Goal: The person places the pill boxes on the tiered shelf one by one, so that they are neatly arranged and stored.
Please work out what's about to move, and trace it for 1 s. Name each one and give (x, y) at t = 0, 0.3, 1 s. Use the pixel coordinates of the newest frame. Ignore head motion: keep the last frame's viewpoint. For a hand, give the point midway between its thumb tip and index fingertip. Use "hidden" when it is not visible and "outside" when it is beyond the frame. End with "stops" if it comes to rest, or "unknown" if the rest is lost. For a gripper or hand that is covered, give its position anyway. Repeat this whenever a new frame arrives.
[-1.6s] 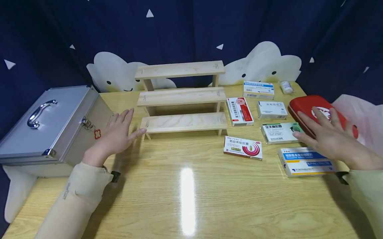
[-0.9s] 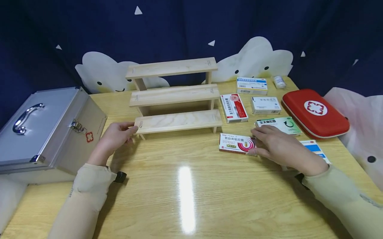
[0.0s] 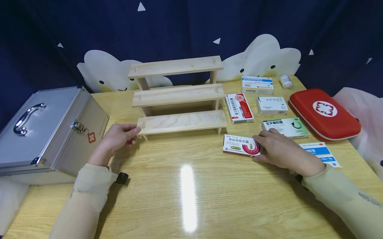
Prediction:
white pill box with magenta swirl: (242, 145) (244, 147) (222, 86)
right hand: (255, 150) (256, 150) (236, 90)

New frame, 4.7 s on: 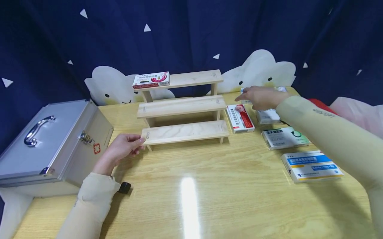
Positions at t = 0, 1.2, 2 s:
white pill box with red band: (240, 118) (238, 120) (262, 89)
right hand: (246, 105) (234, 109) (272, 85)

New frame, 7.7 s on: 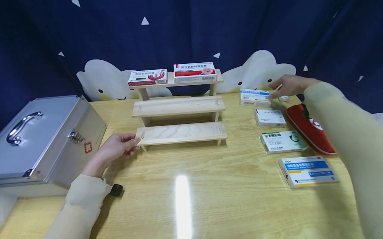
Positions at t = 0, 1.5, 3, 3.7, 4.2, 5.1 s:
blue and white pill box with orange stripe: (256, 98) (255, 98) (271, 111) (237, 122) (191, 109) (152, 106)
right hand: (269, 92) (262, 100) (285, 112) (250, 122) (205, 109) (165, 105)

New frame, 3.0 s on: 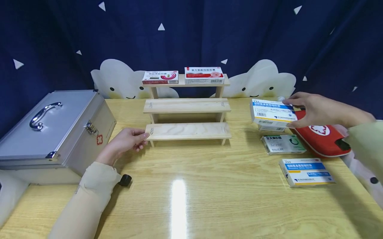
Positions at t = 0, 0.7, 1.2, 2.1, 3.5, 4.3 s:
blue and white pill box with orange stripe: (274, 113) (243, 121) (201, 107) (164, 104) (161, 103) (161, 104)
right hand: (286, 115) (254, 122) (213, 108) (176, 103) (172, 104) (173, 101)

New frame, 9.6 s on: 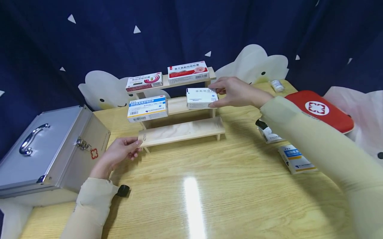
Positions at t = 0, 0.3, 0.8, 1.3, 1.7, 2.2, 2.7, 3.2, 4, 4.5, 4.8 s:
small white pill box: (202, 98) (197, 98) (195, 99) stops
green and white pill box: (271, 136) (271, 136) (271, 136) (271, 136) (271, 136) (271, 136) (271, 136) (282, 128) (273, 126) (265, 119) (253, 121)
right hand: (211, 97) (206, 98) (202, 99) (202, 99) (206, 97) (250, 97) (285, 117) (290, 129) (285, 126) (278, 116) (270, 116)

